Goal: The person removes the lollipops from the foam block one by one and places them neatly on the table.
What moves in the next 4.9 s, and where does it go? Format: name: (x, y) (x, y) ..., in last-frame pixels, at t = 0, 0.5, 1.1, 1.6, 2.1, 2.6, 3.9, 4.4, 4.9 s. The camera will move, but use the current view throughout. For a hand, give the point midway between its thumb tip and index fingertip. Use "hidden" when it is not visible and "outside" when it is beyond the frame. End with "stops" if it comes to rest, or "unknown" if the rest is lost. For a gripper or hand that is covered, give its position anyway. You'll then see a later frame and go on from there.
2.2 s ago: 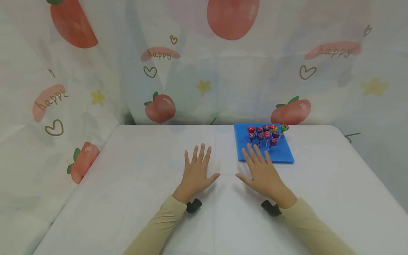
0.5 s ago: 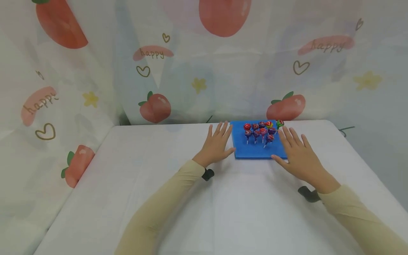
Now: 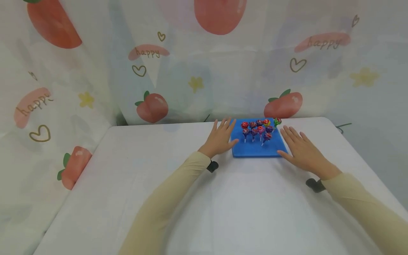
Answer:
purple lollipop: (245, 132) (245, 132) (245, 132) (245, 132) (246, 132) (246, 133) (241, 132) (228, 132) (217, 132)
left hand: (244, 130) (246, 130) (249, 131) (251, 133) (253, 134) (253, 136) (248, 135) (236, 134) (225, 137)

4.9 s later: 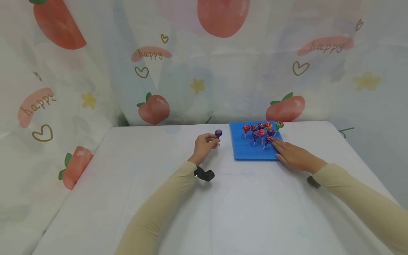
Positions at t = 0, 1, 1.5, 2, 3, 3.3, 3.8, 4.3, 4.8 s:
purple lollipop: (218, 134) (208, 140) (209, 140) (208, 140) hidden hidden (209, 140) stops
left hand: (226, 139) (215, 143) (216, 144) (216, 145) (222, 138) (235, 137) (251, 137) (258, 138) (261, 139)

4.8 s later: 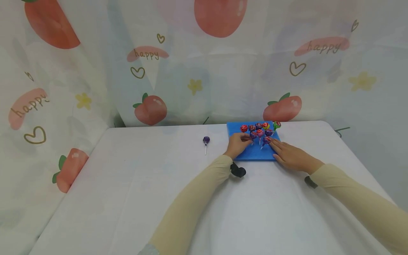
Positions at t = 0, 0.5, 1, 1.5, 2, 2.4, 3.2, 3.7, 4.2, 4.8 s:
purple lollipop: (254, 135) (253, 135) (253, 135) (252, 133) (241, 133) (226, 132) (203, 138) (197, 140) stops
left hand: (259, 139) (260, 139) (261, 139) (261, 136) (249, 138) (234, 138) (210, 144) (206, 145) stops

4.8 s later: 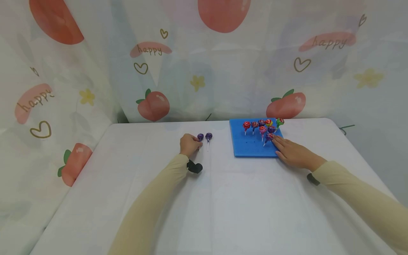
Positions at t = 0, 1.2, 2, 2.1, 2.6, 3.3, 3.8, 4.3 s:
purple lollipop: (270, 137) (270, 137) (270, 137) (270, 137) (270, 137) (269, 138) (268, 136) (262, 133)
left hand: (208, 143) (226, 131) (267, 139) (269, 140) (273, 140) (272, 141) (271, 139) (269, 137)

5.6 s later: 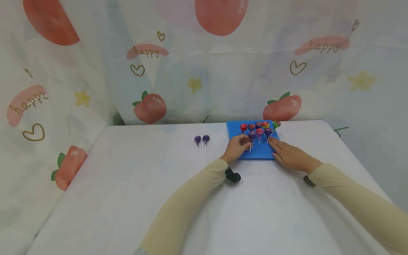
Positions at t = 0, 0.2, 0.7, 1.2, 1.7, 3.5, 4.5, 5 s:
purple lollipop: (252, 136) (249, 135) (245, 135) (239, 136) (232, 135) (202, 131) (188, 135) (187, 138)
left hand: (258, 142) (256, 142) (251, 142) (246, 143) (240, 142) (210, 137) (197, 140) (195, 143)

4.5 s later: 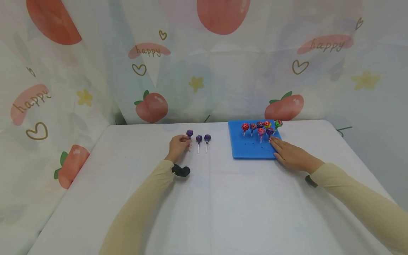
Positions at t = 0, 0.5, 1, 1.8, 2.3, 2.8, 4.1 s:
left hand: (198, 139) (196, 142) (197, 143) (198, 145) (196, 142) (198, 135) (238, 129)

